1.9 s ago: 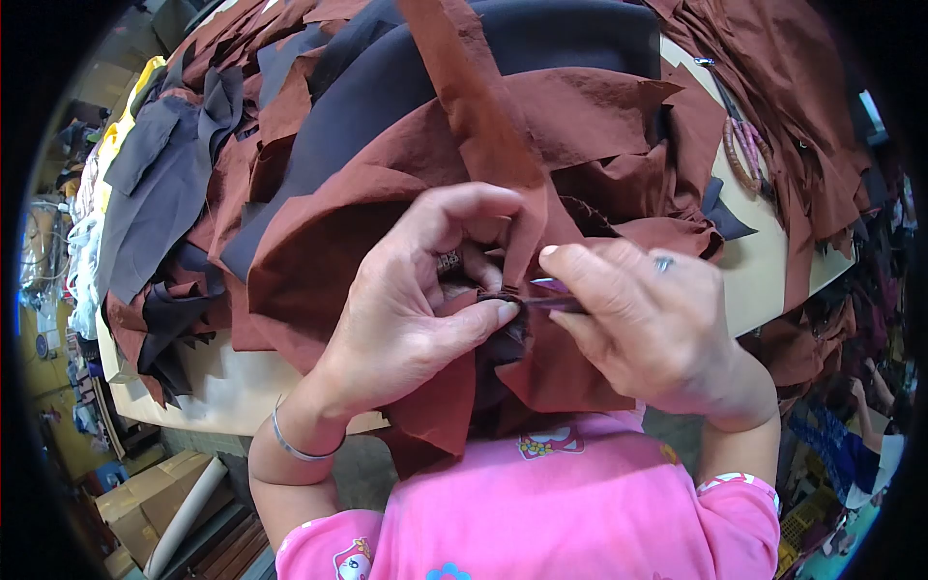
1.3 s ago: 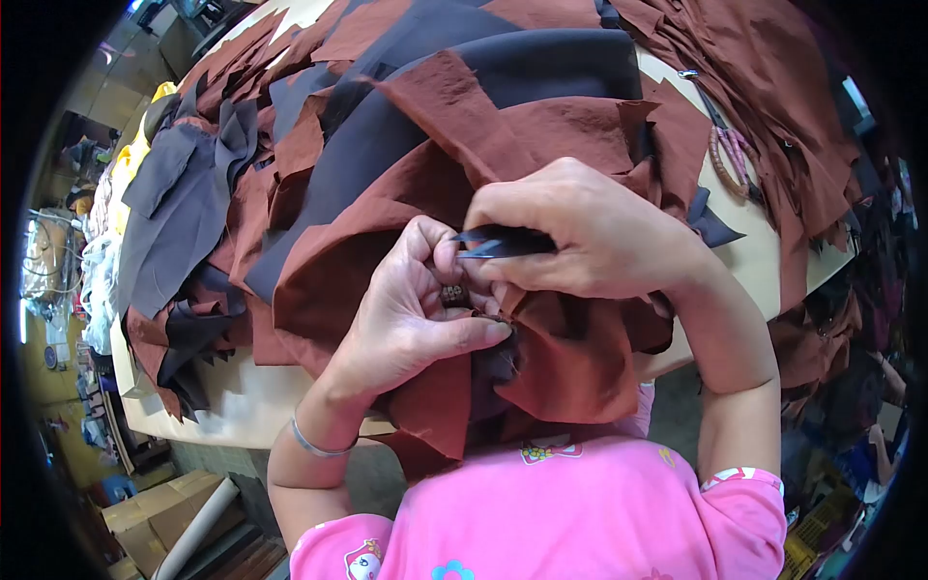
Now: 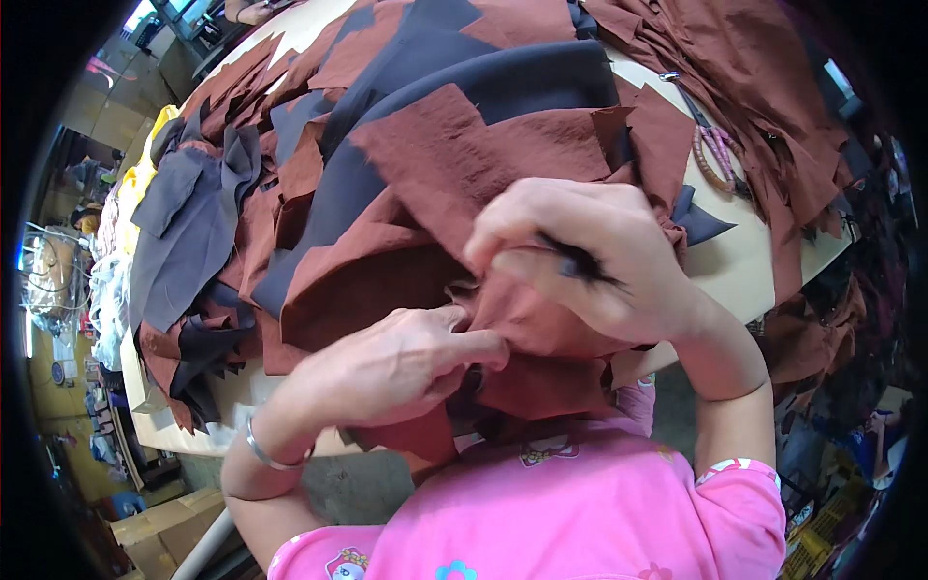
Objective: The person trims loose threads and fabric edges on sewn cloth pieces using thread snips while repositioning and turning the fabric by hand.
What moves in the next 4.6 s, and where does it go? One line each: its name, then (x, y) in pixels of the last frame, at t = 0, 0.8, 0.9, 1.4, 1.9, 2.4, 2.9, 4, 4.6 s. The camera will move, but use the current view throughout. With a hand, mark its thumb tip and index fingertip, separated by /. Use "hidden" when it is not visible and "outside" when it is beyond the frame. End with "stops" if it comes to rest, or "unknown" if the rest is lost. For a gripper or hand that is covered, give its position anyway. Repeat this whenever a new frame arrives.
dark thread snips: (577, 261) (634, 205) (595, 247) (515, 339) (502, 181) (476, 175) (490, 180) (467, 266) (460, 271)
rust-brown zippered cloth piece with dark lining: (486, 297) (415, 233) (430, 259) (421, 276) (420, 267) (424, 257) (422, 253) (411, 251) (411, 257)
left hand: (455, 371)/(488, 364) (397, 239)/(398, 189) (420, 260)/(411, 212) (416, 282)/(419, 214) (448, 303)/(409, 235) (438, 287)/(433, 252) (453, 294)/(457, 239) (451, 287)/(451, 229) (456, 293)/(457, 232)
right hand: (503, 265)/(487, 240) (572, 200)/(558, 175) (530, 257)/(524, 201) (495, 331)/(480, 295) (462, 196)/(471, 192) (439, 189)/(448, 188) (448, 200)/(455, 169) (520, 285)/(479, 239) (509, 289)/(475, 245)

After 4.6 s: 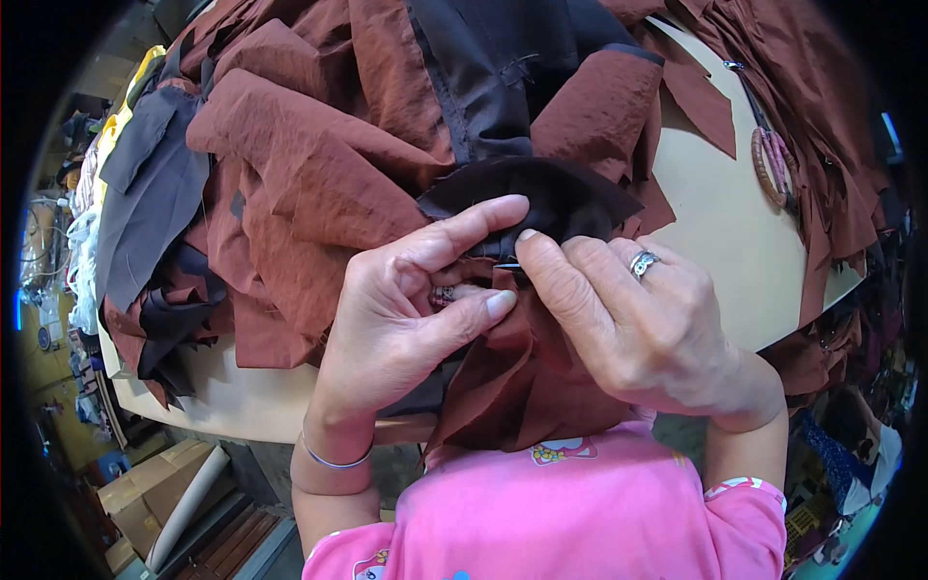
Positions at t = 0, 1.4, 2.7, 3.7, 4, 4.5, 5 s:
dark thread snips: (512, 267) (732, 466) (815, 148) (855, 184) (901, 314) (826, 136) (761, 65)
rust-brown zippered cloth piece with dark lining: (442, 239) (403, 170) (650, 176) (809, 212) hidden hidden (803, 69)
left hand: (507, 301)/(511, 209) (651, 283)/(675, 228) unknown
right hand: (574, 298)/(544, 236) (607, 483)/(659, 440) (780, 185)/(769, 148) (840, 167)/(849, 142) (870, 328)/(886, 297) unknown

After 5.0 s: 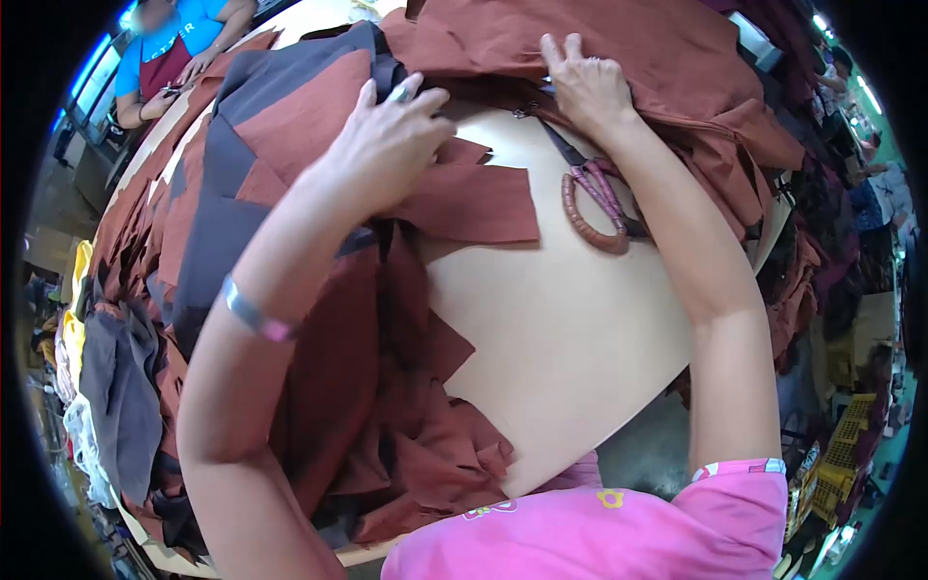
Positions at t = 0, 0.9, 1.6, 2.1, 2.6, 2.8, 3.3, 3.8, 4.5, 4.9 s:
dark thread snips: (550, 88) hidden (443, 277) (368, 351) (290, 435) (284, 481) (380, 570) outside (388, 576) (374, 534)
rust-brown zippered cloth piece with dark lining: (594, 58) (584, 52) (620, 142) stops
rust-brown zippered cloth piece with dark lining: (334, 355) (334, 355) (334, 355) (315, 396) (314, 422) (323, 437) (338, 424) (384, 437) outside (314, 472)
left hand: (421, 155)/(443, 127) (387, 189)/(403, 171) (274, 425)/(247, 389) (234, 447)/(203, 426) (219, 474)/(217, 471) (230, 491)/(224, 476) (231, 476)/(206, 464) (349, 494)/(351, 483) (172, 575)/(151, 563) (244, 415)/(222, 406)
right hand: (569, 79)/(555, 41) outside (394, 297)/(379, 246) (390, 320)/(384, 287) (268, 428)/(221, 401) (281, 494)/(246, 467) (378, 545)/(340, 536) outside unknown

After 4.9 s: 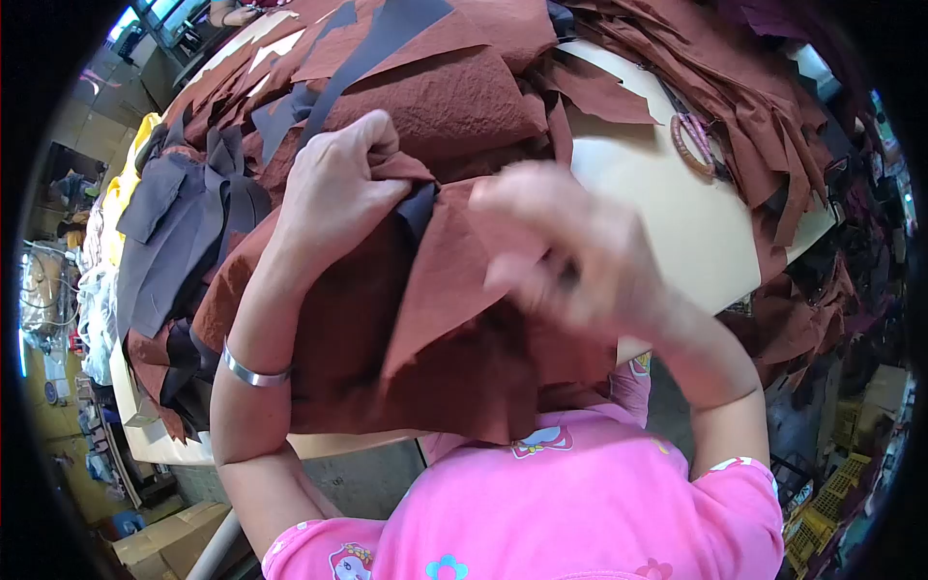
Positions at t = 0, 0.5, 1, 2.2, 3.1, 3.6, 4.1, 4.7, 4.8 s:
dark thread snips: (566, 270) (587, 209) (545, 216) (561, 310) (555, 247) (552, 239) (501, 339) (498, 258) (497, 257)
rust-brown zippered cloth piece with dark lining: (399, 312) (412, 326) (424, 315) (435, 342) (440, 337) stops
left hand: (397, 178)/(376, 162) (389, 276)/(404, 263) (443, 233)/(463, 221) (468, 294)/(481, 249) (467, 284)/(478, 233) (469, 279)/(478, 246) (472, 276)/(474, 239) (475, 277)/(481, 225) (474, 278)/(482, 224)
right hand: (492, 273)/(485, 197) (518, 217)/(503, 194) (517, 202)/(507, 162) (527, 319)/(501, 278) (534, 265)/(507, 205) (525, 263)/(514, 218) (511, 308)/(491, 282) (528, 272)/(507, 236) (530, 269)/(508, 236)

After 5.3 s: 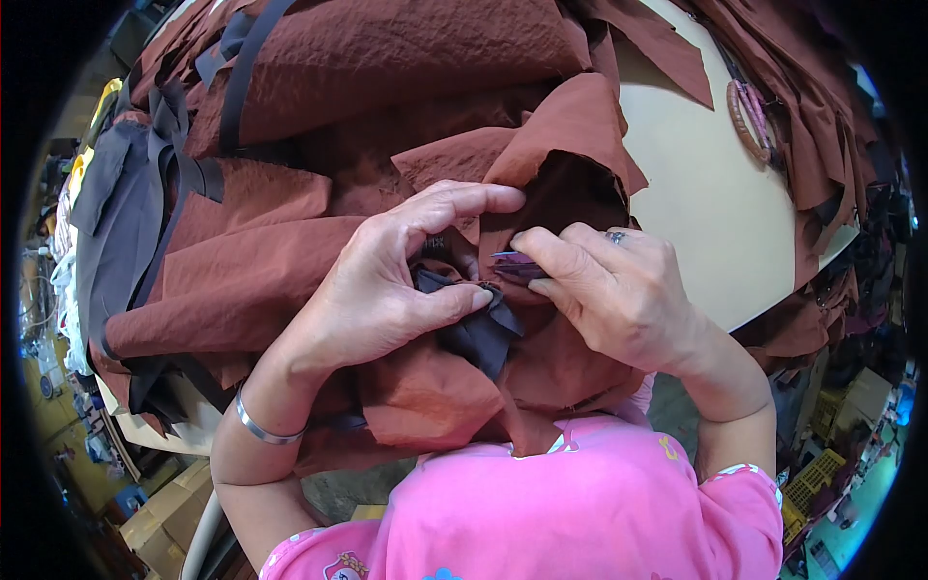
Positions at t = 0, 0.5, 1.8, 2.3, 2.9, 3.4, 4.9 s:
dark thread snips: (519, 265) (513, 273) (546, 254) (564, 279) (574, 278) (567, 278) (556, 375)
rust-brown zippered cloth piece with dark lining: (435, 322) (437, 323) (446, 336) (459, 340) (455, 340) (457, 338) (446, 342)
left hand: (490, 311)/(510, 207) (490, 314)/(512, 209) (490, 304)/(466, 268) (483, 291)/(477, 273) (486, 284)/(486, 265) (476, 277)/(482, 264) (476, 296)/(497, 258)
right hand: (553, 277)/(529, 240) (554, 287)/(526, 252) (508, 281)/(506, 209) (523, 294)/(528, 208) (514, 290)/(544, 225) (520, 287)/(542, 221) (531, 351)/(509, 311)

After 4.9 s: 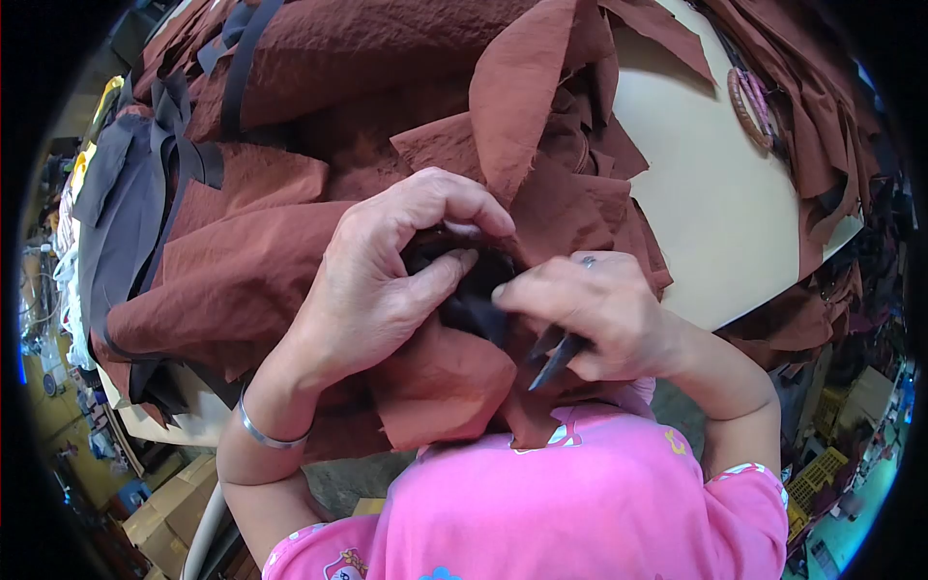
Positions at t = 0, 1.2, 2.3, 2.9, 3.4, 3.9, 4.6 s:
dark thread snips: (555, 355) (515, 250) (530, 250) (509, 259) stops
left hand: (473, 271)/(493, 232) (467, 271)/(505, 192) (482, 282)/(510, 184) (486, 282)/(513, 187) (486, 278)/(513, 186) (488, 279)/(517, 189) (492, 282)/(525, 194)
right hand: (530, 331)/(507, 288) (560, 275)/(531, 218) (547, 271)/(522, 222) (577, 263)/(529, 236) (574, 268)/(533, 228) (572, 272)/(531, 227) (567, 274)/(544, 238)

